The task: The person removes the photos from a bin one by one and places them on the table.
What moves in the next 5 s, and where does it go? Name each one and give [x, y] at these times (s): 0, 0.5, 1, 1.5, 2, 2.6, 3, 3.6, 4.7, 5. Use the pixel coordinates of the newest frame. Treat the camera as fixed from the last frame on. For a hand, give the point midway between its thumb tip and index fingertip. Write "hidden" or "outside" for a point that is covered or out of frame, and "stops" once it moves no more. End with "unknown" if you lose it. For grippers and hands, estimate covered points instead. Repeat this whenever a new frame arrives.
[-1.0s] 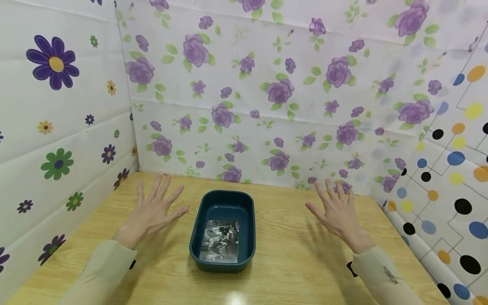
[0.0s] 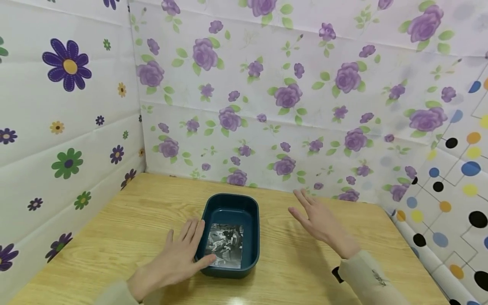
black-and-white scene photo: [225, 246] [225, 246] [225, 246] [225, 246] [223, 244] [223, 243] [223, 241] [221, 239] [254, 213] [282, 216]
right hand: [288, 199] [262, 198] [233, 212] [224, 223] [223, 227] [223, 226] [222, 223] [220, 218] [251, 196] [276, 198]

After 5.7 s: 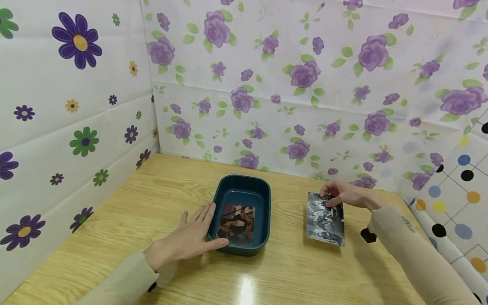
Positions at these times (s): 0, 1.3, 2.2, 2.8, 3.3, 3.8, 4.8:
black-and-white scene photo: [326, 219] [295, 201] [298, 200] [297, 196] stops
right hand: [317, 200] [290, 187] [293, 188] [261, 181] [242, 203] [237, 211] [234, 203]

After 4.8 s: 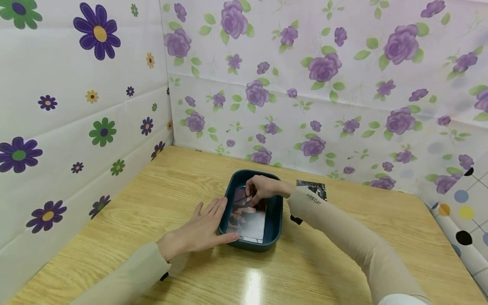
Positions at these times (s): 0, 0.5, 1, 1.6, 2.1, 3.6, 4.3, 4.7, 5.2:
dark reddish color photo: [247, 215] [261, 191] [313, 190] [356, 208] stops
right hand: [246, 199] [262, 178] [309, 176] [347, 191] [340, 191] [294, 180] [254, 193] [250, 202] [248, 206]

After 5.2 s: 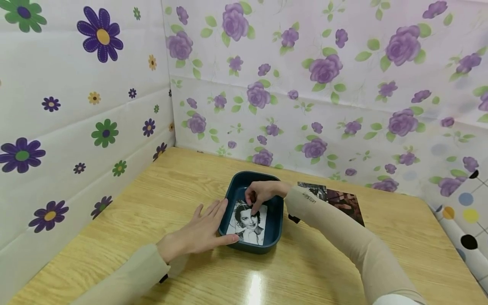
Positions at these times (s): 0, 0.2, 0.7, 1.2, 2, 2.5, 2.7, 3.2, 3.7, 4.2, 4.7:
black-and-white close-up portrait photo of a woman: [248, 223] [248, 223] [248, 221] [249, 216] [285, 190] [339, 200] [358, 206] [398, 224] [388, 217] [381, 216] [381, 217]
right hand: [248, 208] [248, 209] [249, 207] [248, 200] [283, 177] [334, 184] [354, 189] [394, 204] [378, 200] [370, 201] [361, 195]

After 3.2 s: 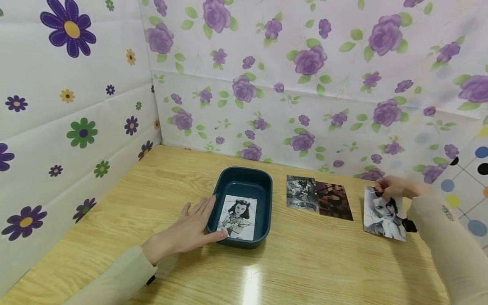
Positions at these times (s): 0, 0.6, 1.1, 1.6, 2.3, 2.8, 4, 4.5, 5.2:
black-and-white close-up portrait photo of a woman: [384, 213] [374, 207] [368, 206] stops
right hand: [380, 194] [364, 191] [358, 192] [349, 187] [290, 167] [255, 178] [240, 200] stops

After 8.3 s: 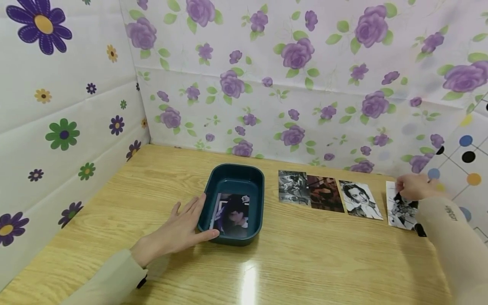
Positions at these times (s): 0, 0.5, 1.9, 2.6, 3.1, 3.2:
black-and-white photo of a long-haired woman in a dress: [405, 206] [395, 204] [393, 210] stops
right hand: [395, 190] [385, 190] [351, 175] [283, 174] [246, 180] [242, 182]

